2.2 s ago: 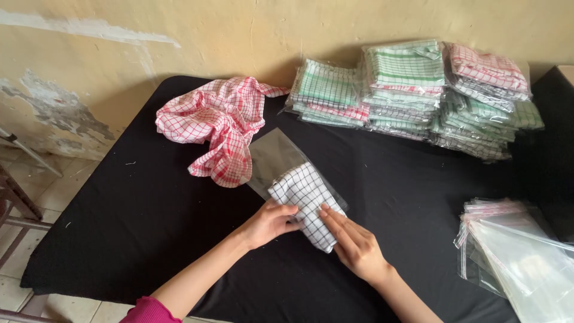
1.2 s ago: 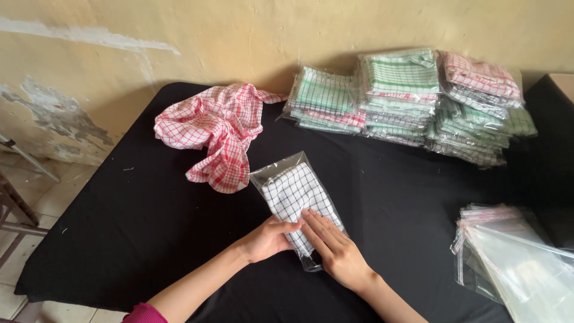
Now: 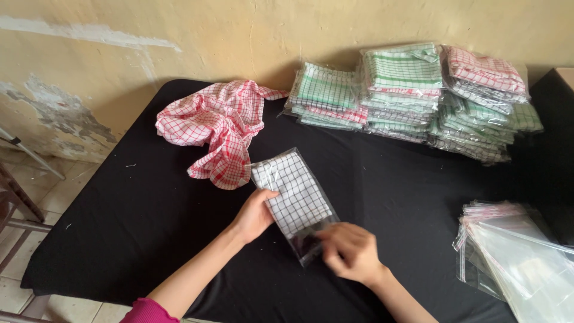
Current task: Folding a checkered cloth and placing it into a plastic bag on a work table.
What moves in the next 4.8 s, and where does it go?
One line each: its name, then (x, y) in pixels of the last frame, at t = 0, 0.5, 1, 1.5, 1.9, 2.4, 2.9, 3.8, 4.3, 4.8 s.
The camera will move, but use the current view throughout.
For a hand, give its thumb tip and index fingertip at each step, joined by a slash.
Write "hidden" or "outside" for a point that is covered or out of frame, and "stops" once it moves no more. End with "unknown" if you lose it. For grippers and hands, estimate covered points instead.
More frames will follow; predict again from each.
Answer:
black-and-white checkered cloth: (291, 193) (308, 202) (322, 190) (324, 189) (324, 189) (323, 191) (324, 192) (325, 193) (322, 195) (326, 200)
clear plastic bag: (297, 205) (309, 213) (321, 204) (323, 201) (324, 202) (323, 198) (324, 194) (325, 203) stops
left hand: (277, 193)/(286, 181) (284, 196)/(266, 165) (283, 220)/(307, 220) (291, 227)/(290, 229) (292, 232)/(295, 231) (291, 226)/(291, 226) (293, 224)/(288, 226) (299, 241)/(299, 239) (301, 237)/(298, 238) (304, 226)/(296, 227)
right hand: (329, 240)/(322, 244) (335, 216)/(342, 195) (357, 220)/(338, 219) (352, 251)/(348, 240) (342, 261)/(345, 238) (345, 254)/(346, 237) (360, 233)/(355, 230) (358, 239)/(356, 236) (353, 242)/(354, 231) (363, 228)/(356, 223)

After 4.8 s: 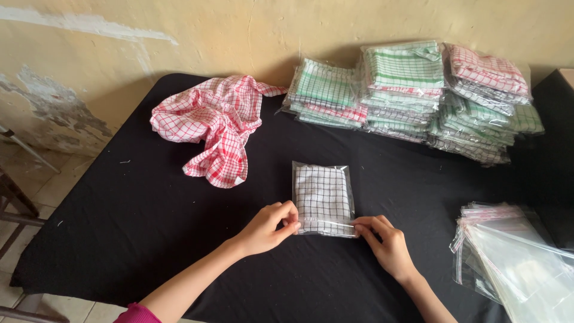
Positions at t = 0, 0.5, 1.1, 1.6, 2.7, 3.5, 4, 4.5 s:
black-and-white checkered cloth: (323, 200) (323, 199) (333, 198) (330, 195) (359, 206) (318, 68) (325, 71) (325, 71)
clear plastic bag: (323, 200) (323, 199) (333, 198) (330, 195) (359, 206) (317, 67) (323, 70) (323, 70)
left hand: (300, 226)/(292, 227) (298, 219)/(293, 213) (309, 238)/(319, 223) (311, 233)/(318, 210) (371, 184)/(376, 172) (309, 70)/(290, 79) (315, 77)/(294, 77) (262, 106)/(254, 97)
right hand: (360, 228)/(353, 224) (358, 224)/(352, 225) (367, 223)/(356, 219) (349, 233)/(353, 213) (397, 214)/(385, 209) (403, 204)/(395, 195) (379, 216)/(383, 200) (368, 225)/(372, 204)

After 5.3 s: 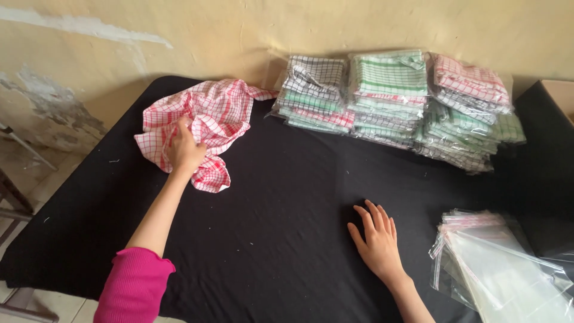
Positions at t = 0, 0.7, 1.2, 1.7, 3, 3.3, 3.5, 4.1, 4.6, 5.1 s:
red-and-white checkered cloth: (190, 145) (190, 145) (224, 145) (274, 208) (297, 244) (299, 228) (298, 224) (305, 204) stops
left hand: (200, 143)/(185, 119) (176, 103)/(172, 103) (287, 136)/(291, 137) (373, 250)/(361, 247) (291, 211)/(284, 211) (251, 170)/(260, 160) (235, 156)/(239, 146) (257, 160)/(233, 123) (234, 160)/(224, 158) (235, 180)/(238, 171)
right hand: (351, 227)/(355, 209) (351, 226)/(355, 208) (349, 227)/(357, 205) (356, 233)/(351, 223) (345, 229)/(338, 217) (386, 212)/(384, 206) (408, 206)/(402, 199) (383, 208)/(423, 175) (306, 274)/(312, 248) (358, 224)/(350, 225)

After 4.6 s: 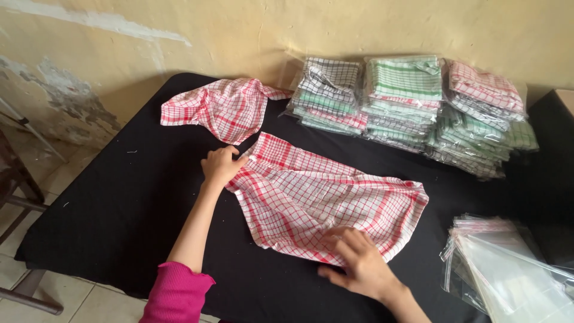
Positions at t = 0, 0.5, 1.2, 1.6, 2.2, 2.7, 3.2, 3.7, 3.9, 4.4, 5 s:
red-and-white checkered cloth: (323, 205) (321, 201) (332, 235) (334, 233) (336, 216) (334, 212) (336, 208) (334, 208) (336, 203) (331, 230) (330, 231)
left hand: (247, 157)/(237, 155) (249, 176)/(252, 168) (260, 197)/(276, 168) (275, 174)/(277, 163) (277, 171)/(270, 122) (263, 177)/(249, 182) (257, 163)/(252, 166) (249, 221)/(242, 175) (242, 210)/(248, 197) (217, 237)/(242, 238) (209, 244)/(186, 257)
right hand: (319, 270)/(325, 246) (371, 224)/(362, 225) (414, 217)/(423, 207) (421, 195)/(438, 189) (410, 179)/(426, 157) (340, 265)/(339, 247) (372, 277)/(365, 248) (408, 284)/(396, 272) (430, 281)/(415, 269) (421, 317)/(432, 298) (455, 317)/(446, 313)

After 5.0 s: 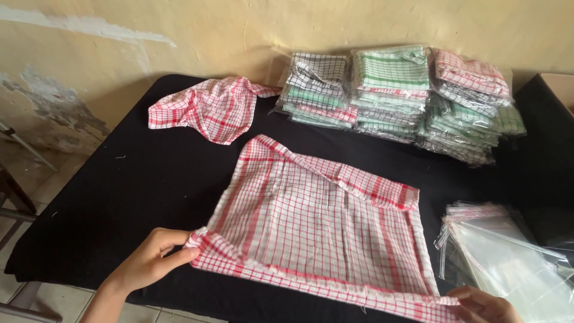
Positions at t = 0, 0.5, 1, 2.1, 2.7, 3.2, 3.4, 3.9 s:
red-and-white checkered cloth: (323, 229) (324, 218) (324, 218) (320, 219) (321, 216) (323, 220) (322, 222) (323, 230)
left hand: (199, 249)/(176, 264) (227, 191)/(228, 194) (235, 186)/(233, 190) (241, 197)/(247, 182) (255, 172)/(261, 157) (271, 167)/(280, 161) (242, 164)/(252, 162) (218, 210)/(230, 211)
right hand: (451, 307)/(442, 303) (419, 234)/(421, 224) (418, 228)/(426, 219) (411, 248)/(405, 229) (408, 218)/(407, 205) (418, 193)/(421, 181) (426, 207)/(423, 202) (430, 256)/(427, 253)

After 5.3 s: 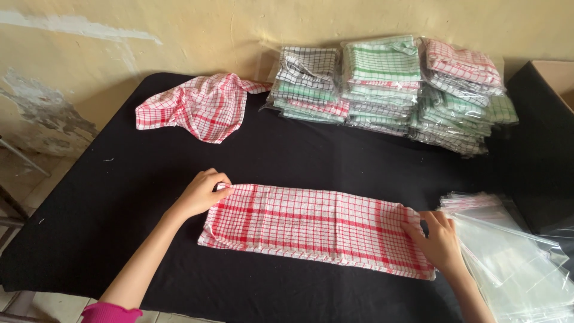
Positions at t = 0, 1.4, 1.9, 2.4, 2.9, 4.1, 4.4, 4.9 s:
red-and-white checkered cloth: (314, 228) (297, 214) (297, 213) (303, 212) (311, 209) (305, 210) (308, 209) (333, 206)
left hand: (231, 190)/(229, 189) (236, 170)/(239, 164) (236, 172)/(239, 165) (235, 171)/(239, 163) (235, 172)/(240, 169) stops
right hand: (406, 225)/(417, 215) (348, 207)/(344, 193) (338, 211)/(346, 185) (365, 229)/(374, 220) (357, 210)/(356, 193) (337, 219)/(340, 194) (344, 225)/(361, 220) (373, 203)/(386, 192)

